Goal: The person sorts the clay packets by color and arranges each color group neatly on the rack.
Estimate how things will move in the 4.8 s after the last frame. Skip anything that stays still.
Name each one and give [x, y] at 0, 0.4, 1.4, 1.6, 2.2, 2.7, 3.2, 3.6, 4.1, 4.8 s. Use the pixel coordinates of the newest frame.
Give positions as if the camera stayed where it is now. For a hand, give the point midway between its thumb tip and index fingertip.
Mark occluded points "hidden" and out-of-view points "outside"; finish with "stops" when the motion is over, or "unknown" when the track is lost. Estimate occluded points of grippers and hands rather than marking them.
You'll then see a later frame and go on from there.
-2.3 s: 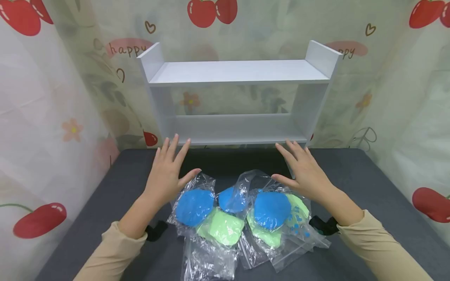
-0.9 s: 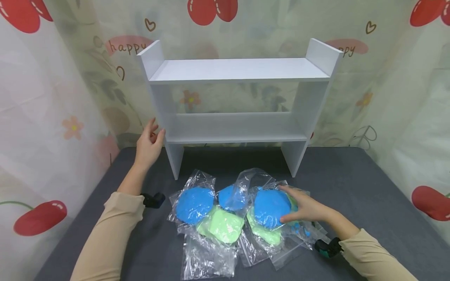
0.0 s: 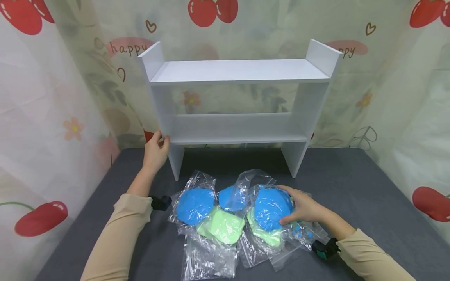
large blue clay packet with crumbs: [273, 208] [270, 205] [270, 199] [271, 195] [266, 184] [260, 173] [255, 157] [250, 146] [237, 128] [219, 96]
right hand: [276, 201] [277, 199] [280, 189] [281, 186] [279, 176] [275, 165] [273, 151] [269, 140] [259, 124] [242, 94]

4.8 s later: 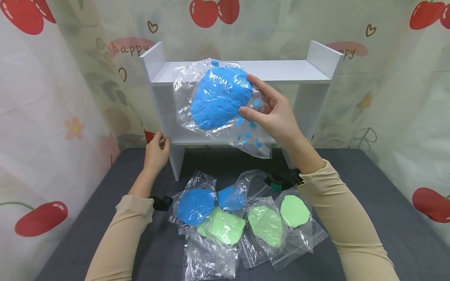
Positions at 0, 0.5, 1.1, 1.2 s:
large blue clay packet with crumbs: [221, 97] [212, 76] [205, 65] [202, 65]
right hand: [243, 94] [235, 77] [225, 63] [222, 63]

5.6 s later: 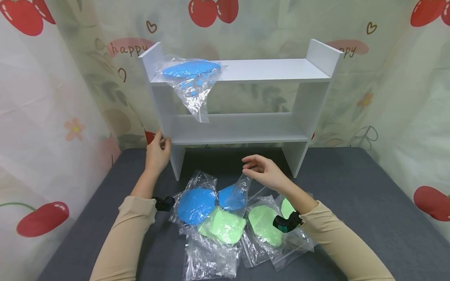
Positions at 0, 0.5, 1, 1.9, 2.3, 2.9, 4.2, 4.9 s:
small blue clay packet: [232, 198] [232, 198] [232, 198] [232, 199] [232, 201] [232, 201] [241, 193] [245, 182]
right hand: [242, 166] [242, 174] [236, 182] [236, 191] [238, 195] [240, 195] [251, 188] [249, 177]

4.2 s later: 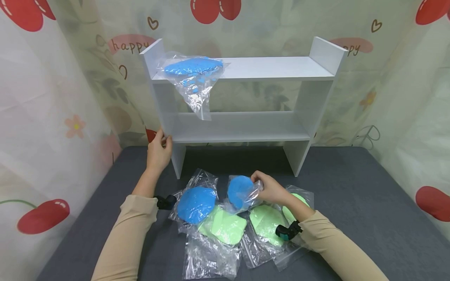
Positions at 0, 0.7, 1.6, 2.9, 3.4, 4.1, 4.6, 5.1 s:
small blue clay packet: [242, 192] [246, 181] [246, 179] [252, 163] [255, 152] [258, 140] [262, 126] [265, 113]
right hand: [252, 187] [250, 176] [252, 174] [260, 164] [263, 154] [267, 143] [272, 128] [277, 115]

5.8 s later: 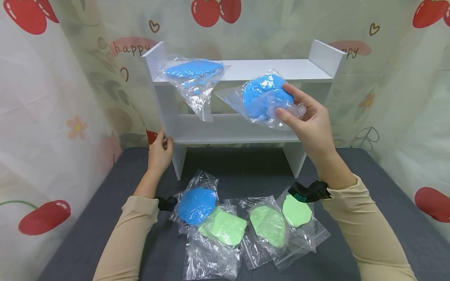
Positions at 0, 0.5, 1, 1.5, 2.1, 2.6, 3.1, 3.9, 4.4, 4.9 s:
small blue clay packet: [267, 98] [266, 82] [261, 70] [254, 60] [245, 54] [239, 63] [239, 62] [238, 64] [236, 66] [239, 67]
right hand: [279, 99] [278, 84] [273, 71] [265, 63] [253, 60] [248, 63] [247, 63] [247, 65] [254, 58] [258, 63]

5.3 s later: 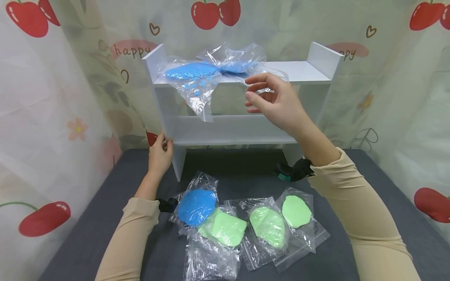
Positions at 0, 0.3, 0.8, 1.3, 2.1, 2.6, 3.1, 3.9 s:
right hand: [246, 92] [241, 117] [241, 147] [233, 169] [221, 189] [214, 188] [211, 184] [208, 188]

